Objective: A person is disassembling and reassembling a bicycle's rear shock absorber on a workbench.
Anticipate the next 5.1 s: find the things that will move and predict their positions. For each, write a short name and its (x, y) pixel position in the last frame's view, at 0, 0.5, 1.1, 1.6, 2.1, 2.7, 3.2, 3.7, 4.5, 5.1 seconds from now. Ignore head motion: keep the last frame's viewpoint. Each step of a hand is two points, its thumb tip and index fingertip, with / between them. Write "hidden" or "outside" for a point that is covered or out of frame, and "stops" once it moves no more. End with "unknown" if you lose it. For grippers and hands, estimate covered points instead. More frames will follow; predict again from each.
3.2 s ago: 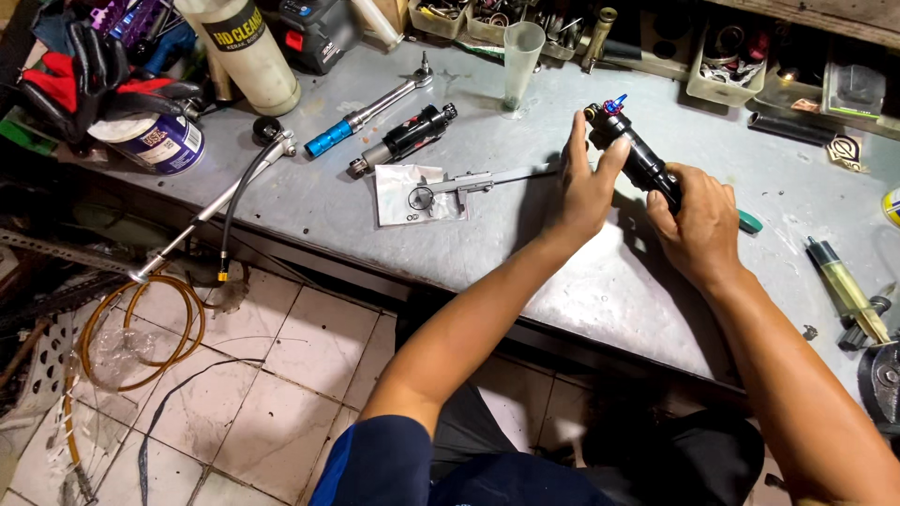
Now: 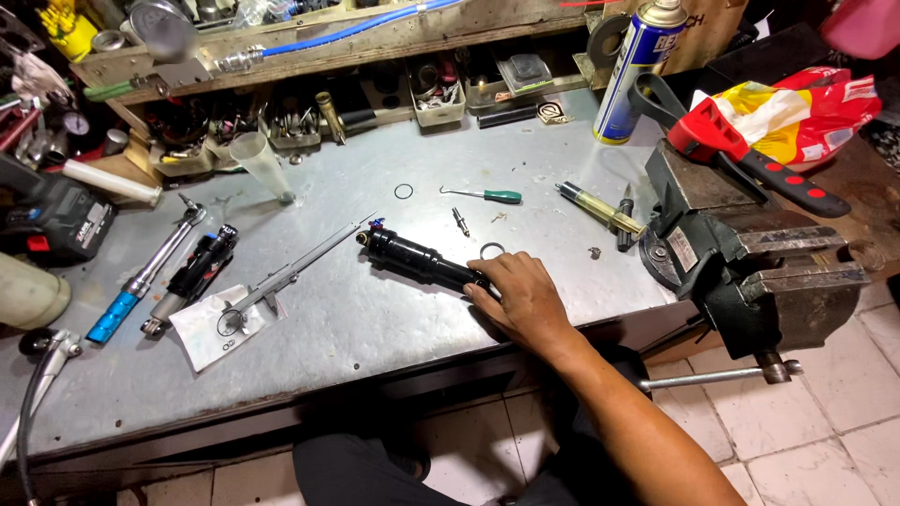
black rear shock absorber with blue lever: (425, 263) (432, 265) (425, 261) (425, 276) (424, 271) (426, 261) (417, 216) (385, 179) (383, 188) (384, 196)
right hand: (469, 288)/(470, 267) (475, 291)/(470, 270) (468, 289)/(467, 267) (464, 302)/(460, 276) (474, 301)/(464, 275) (463, 322)/(455, 308) (448, 289)/(450, 248) (409, 244)/(411, 213) (405, 249)/(406, 217) (411, 250)/(408, 224)

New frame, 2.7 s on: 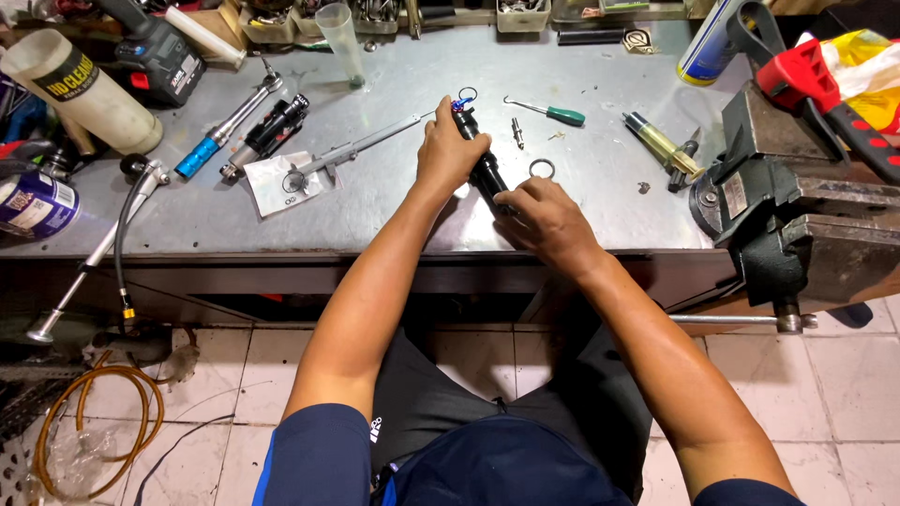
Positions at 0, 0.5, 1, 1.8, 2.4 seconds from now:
black rear shock absorber with blue lever: (480, 157) (481, 108) (457, 70) (454, 79) (452, 89)
left hand: (486, 140)/(445, 99) (485, 90)/(427, 32) (470, 88)/(442, 61) (460, 90)/(439, 71) (452, 89)/(442, 77)
right hand: (501, 218)/(497, 202) (494, 186)/(504, 149) (466, 140)/(474, 111) (462, 144)/(468, 114) (467, 143)/(470, 118)

